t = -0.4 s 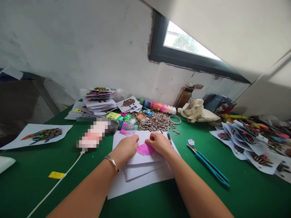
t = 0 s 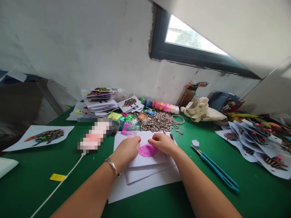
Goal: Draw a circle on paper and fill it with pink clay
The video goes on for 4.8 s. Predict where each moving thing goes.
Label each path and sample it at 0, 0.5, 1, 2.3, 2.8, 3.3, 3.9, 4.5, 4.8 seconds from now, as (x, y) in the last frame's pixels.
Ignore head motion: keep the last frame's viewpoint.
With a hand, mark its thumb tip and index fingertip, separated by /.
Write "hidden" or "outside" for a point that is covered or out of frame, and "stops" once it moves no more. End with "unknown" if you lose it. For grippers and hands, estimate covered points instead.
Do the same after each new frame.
right hand: (151, 140)/(154, 144) (154, 146)/(149, 142) (146, 157)/(145, 146) (145, 161)/(144, 147) (147, 157)/(145, 144) (146, 161)/(144, 147) (145, 161)/(144, 145) (143, 162)/(143, 150) (145, 162)/(144, 148)

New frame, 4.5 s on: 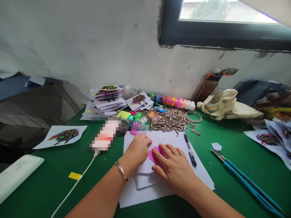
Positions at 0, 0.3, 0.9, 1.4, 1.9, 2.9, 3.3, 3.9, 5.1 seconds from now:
left hand: (146, 144)/(152, 146) (147, 143)/(153, 144) (147, 143)/(153, 145) (146, 143)/(153, 144) (146, 144)/(153, 145) (146, 145)/(153, 145) (146, 145)/(153, 145) (148, 151)/(158, 146) (147, 146)/(155, 146)
right hand: (153, 166)/(153, 152) (156, 167)/(154, 151) (154, 163)/(154, 150) (155, 161)/(155, 148) (157, 158)/(157, 147) (159, 157)/(159, 149) (161, 156)/(159, 149) (162, 157)/(160, 148) (156, 163)/(153, 149)

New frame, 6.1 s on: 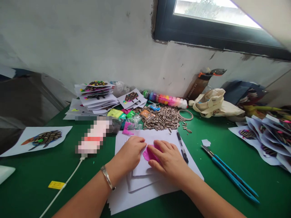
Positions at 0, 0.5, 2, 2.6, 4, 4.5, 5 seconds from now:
right hand: (150, 160)/(148, 148) (151, 159)/(150, 148) (149, 168)/(146, 152) (147, 166)/(145, 151) (149, 163)/(147, 148) (147, 168)/(145, 151) (147, 171)/(144, 151)

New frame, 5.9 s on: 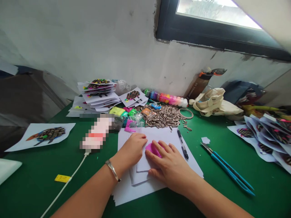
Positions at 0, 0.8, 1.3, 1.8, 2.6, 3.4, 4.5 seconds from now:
right hand: (150, 171)/(146, 152) (155, 173)/(149, 156) (155, 173)/(150, 159) (158, 172)/(155, 165) (162, 170)/(157, 161) (165, 166)/(160, 159) (162, 164)/(157, 150)

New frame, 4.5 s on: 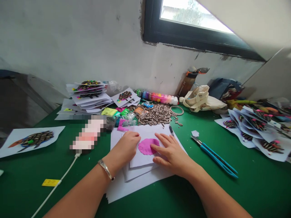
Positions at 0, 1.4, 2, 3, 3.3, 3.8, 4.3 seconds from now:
left hand: (134, 142)/(142, 143) (135, 142)/(141, 144) (135, 143)/(141, 144) (138, 143)/(142, 144) (138, 143)/(142, 144) (137, 142)/(142, 144) (140, 141)/(145, 139)
right hand: (154, 159)/(150, 147) (155, 159)/(149, 153) (152, 152)/(147, 140) (146, 152)/(144, 138) (146, 154)/(147, 136) (150, 151)/(149, 136) (154, 156)/(151, 137)

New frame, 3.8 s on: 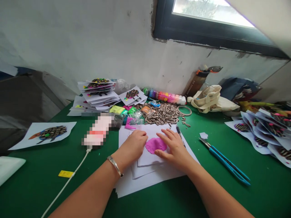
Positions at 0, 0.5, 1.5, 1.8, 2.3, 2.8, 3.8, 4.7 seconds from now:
left hand: (145, 141)/(149, 142) (148, 139)/(152, 138) (155, 160)/(155, 139) (155, 160)/(155, 139) (154, 158)/(154, 137) (154, 158)/(154, 137) (155, 160)/(155, 140) (157, 159)/(154, 136)
right hand: (157, 150)/(157, 135) (162, 155)/(158, 136) (161, 151)/(159, 134) (162, 149)/(161, 133) (161, 149)/(160, 133) (160, 154)/(157, 140) (158, 154)/(156, 142) (158, 156)/(156, 140)

